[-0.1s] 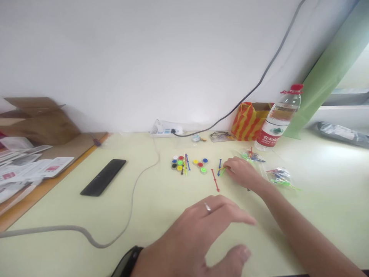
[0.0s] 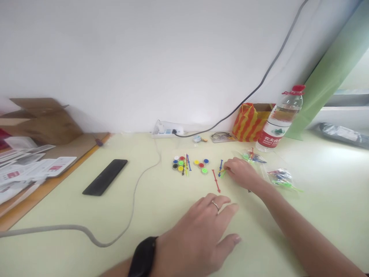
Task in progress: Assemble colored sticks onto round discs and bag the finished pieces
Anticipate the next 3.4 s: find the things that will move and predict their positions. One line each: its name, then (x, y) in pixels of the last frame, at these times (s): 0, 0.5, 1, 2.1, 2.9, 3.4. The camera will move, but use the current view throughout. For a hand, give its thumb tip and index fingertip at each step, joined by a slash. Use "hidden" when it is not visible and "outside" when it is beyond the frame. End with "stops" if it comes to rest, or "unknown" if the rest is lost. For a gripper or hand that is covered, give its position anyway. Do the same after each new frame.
green arrow stick: (223, 172) (223, 170) (228, 167) (204, 176) (200, 175) (196, 176)
red arrow stick: (216, 181) (214, 171) (209, 171) stops
left hand: (242, 245)/(248, 215) (229, 205)/(229, 182) (207, 188)/(209, 178) (207, 179)/(208, 172) (204, 176)/(205, 171) (201, 177)/(202, 175)
right hand: (230, 169)/(226, 173) (229, 166)/(227, 171) (226, 167)/(224, 170) (207, 174)/(205, 175) stops

